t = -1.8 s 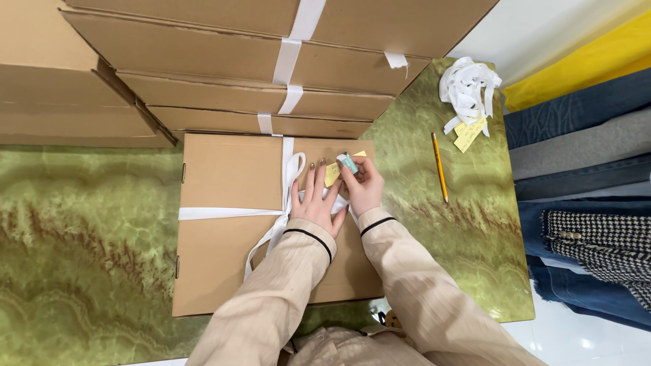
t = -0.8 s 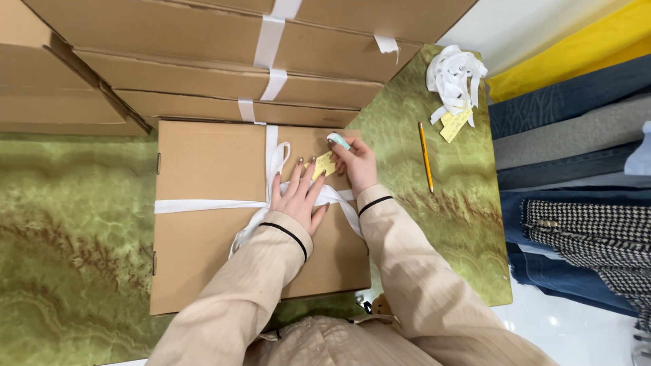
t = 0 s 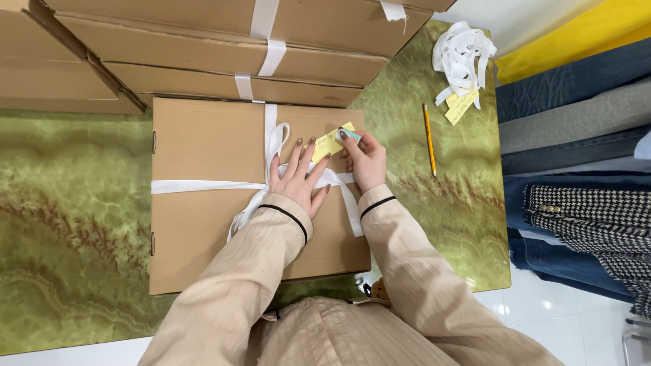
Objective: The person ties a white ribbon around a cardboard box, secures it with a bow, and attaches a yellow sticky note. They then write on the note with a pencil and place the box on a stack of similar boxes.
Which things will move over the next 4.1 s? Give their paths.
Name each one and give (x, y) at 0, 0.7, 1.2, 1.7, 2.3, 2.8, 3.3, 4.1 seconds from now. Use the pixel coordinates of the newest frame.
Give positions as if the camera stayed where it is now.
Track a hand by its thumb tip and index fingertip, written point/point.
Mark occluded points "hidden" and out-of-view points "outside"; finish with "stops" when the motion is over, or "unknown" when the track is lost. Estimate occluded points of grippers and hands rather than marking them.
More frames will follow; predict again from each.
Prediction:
white eraser with teal sleeve: (349, 135) (340, 143) (337, 142) (336, 143) (337, 143) (328, 148) (336, 142) (331, 144)
right hand: (343, 136)/(343, 137) (336, 148)/(339, 142) (334, 148)/(337, 141) (331, 149)/(336, 141) (330, 146)/(334, 141) (318, 151)/(323, 148) (329, 145)/(334, 142) (324, 147)/(330, 144)

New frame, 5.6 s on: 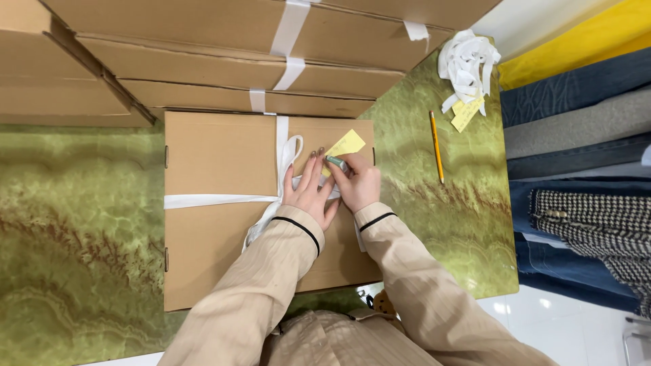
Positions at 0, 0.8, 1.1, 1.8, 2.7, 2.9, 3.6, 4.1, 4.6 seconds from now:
white eraser with teal sleeve: (336, 162) (347, 155) (346, 156) (338, 166) (341, 163) (344, 162) (349, 157) (339, 161) (418, 142)
right hand: (328, 165)/(335, 161) (342, 159)/(347, 152) (339, 160)/(345, 155) (331, 169)/(336, 164) (336, 168)/(342, 162) (337, 167)/(343, 163) (343, 162)/(350, 156) (332, 166)/(342, 165) (407, 137)/(412, 140)

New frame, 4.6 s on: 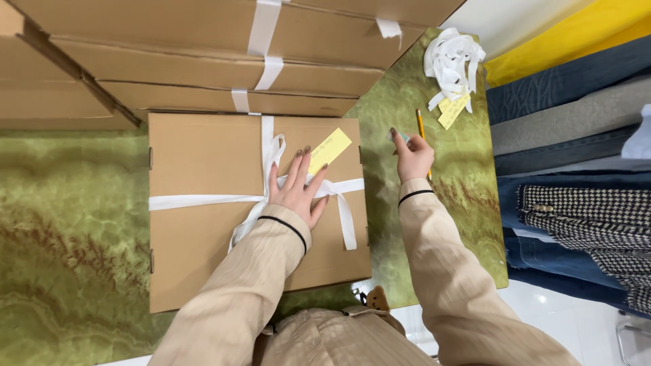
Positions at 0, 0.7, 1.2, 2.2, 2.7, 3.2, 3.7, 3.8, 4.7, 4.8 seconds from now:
white eraser with teal sleeve: (404, 139) (403, 95) (408, 90) stops
yellow pencil: (421, 130) (421, 130) (421, 130) (421, 130) (421, 130) (426, 141) (437, 156) (420, 154) (378, 153) (376, 154)
right hand: (393, 135)/(398, 137) (411, 89)/(413, 91) (355, 141)/(356, 112) (347, 161)/(345, 137) (392, 137)/(389, 126) (421, 155)/(426, 160) (424, 149)/(425, 152) (399, 141)/(401, 149) (330, 135)/(329, 155) (327, 136)/(325, 153)

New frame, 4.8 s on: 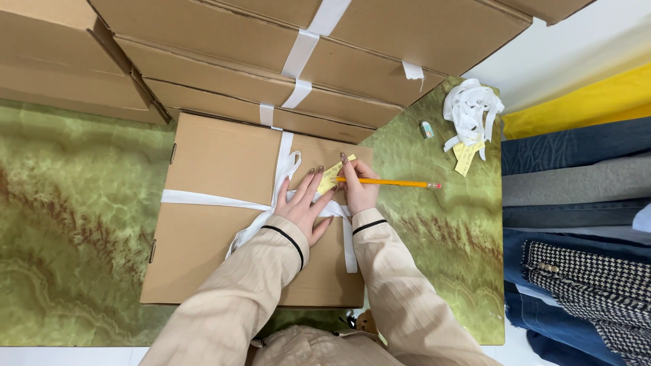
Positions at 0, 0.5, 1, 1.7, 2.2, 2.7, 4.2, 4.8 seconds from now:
yellow pencil: (388, 182) (378, 179) (377, 181) (374, 180) (376, 181) stops
right hand: (343, 158)/(338, 174) (330, 166)/(337, 178) (328, 168)/(337, 178) (329, 169)/(337, 183) (329, 168)/(338, 180) (328, 168)/(337, 179) (331, 166)/(340, 180) (335, 164)/(343, 178)

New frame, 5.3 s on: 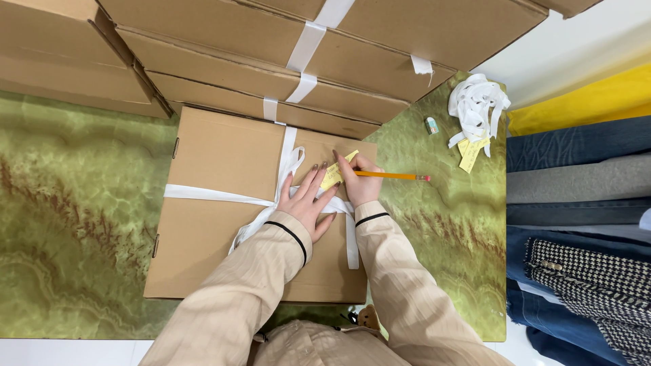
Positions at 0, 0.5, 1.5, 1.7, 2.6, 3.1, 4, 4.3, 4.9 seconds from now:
yellow sticky note: (336, 172) (342, 168) (345, 167) (345, 166) (342, 180) (339, 182) (340, 185) (337, 188) (343, 191)
yellow pencil: (386, 175) (410, 169) (437, 154) stops
left hand: (334, 214)/(338, 186) (335, 214)/(339, 185) (339, 210)/(342, 183) (337, 210)/(341, 182) (324, 212)/(320, 194) (318, 213)/(308, 205) (318, 207)/(311, 204) (320, 207)/(312, 204) (324, 207)/(318, 205)
right hand: (340, 159)/(348, 173) (371, 145)/(372, 165) (437, 164)/(448, 164) (435, 158)/(443, 156) (352, 186)/(359, 174) (351, 186)/(353, 172) (353, 189)/(357, 167) (347, 194)/(351, 179) (366, 206)/(357, 175)

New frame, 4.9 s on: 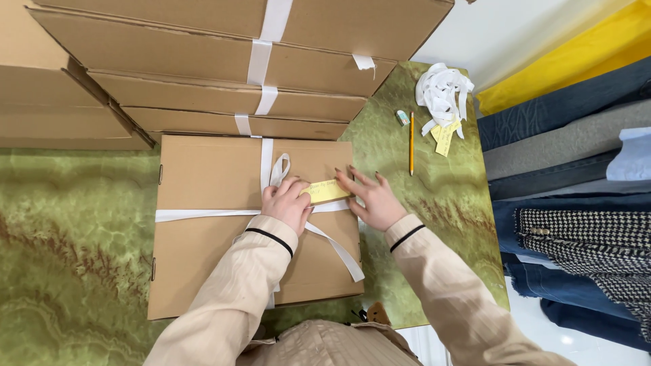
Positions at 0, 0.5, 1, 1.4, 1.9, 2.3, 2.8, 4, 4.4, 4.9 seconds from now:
cardboard box tied with white ribbon: (256, 220) (256, 220) (256, 220) (256, 220) (259, 225) (256, 255) (274, 351) outside hidden hidden
yellow sticky note: (327, 191) (324, 203) (326, 206) (321, 208) (320, 211) (319, 236) (339, 329) outside hidden hidden
left hand: (311, 209)/(305, 208) (310, 206)/(303, 206) (306, 209)/(298, 196) (195, 210)/(146, 191) (169, 270)/(157, 240) (164, 313)/(157, 283) outside unknown
right hand: (349, 201)/(336, 174) (345, 216)/(335, 182) (344, 209)/(339, 182) (359, 213)/(378, 192) (340, 261)/(348, 240) (343, 294)/(355, 265) outside/(383, 354) outside unknown

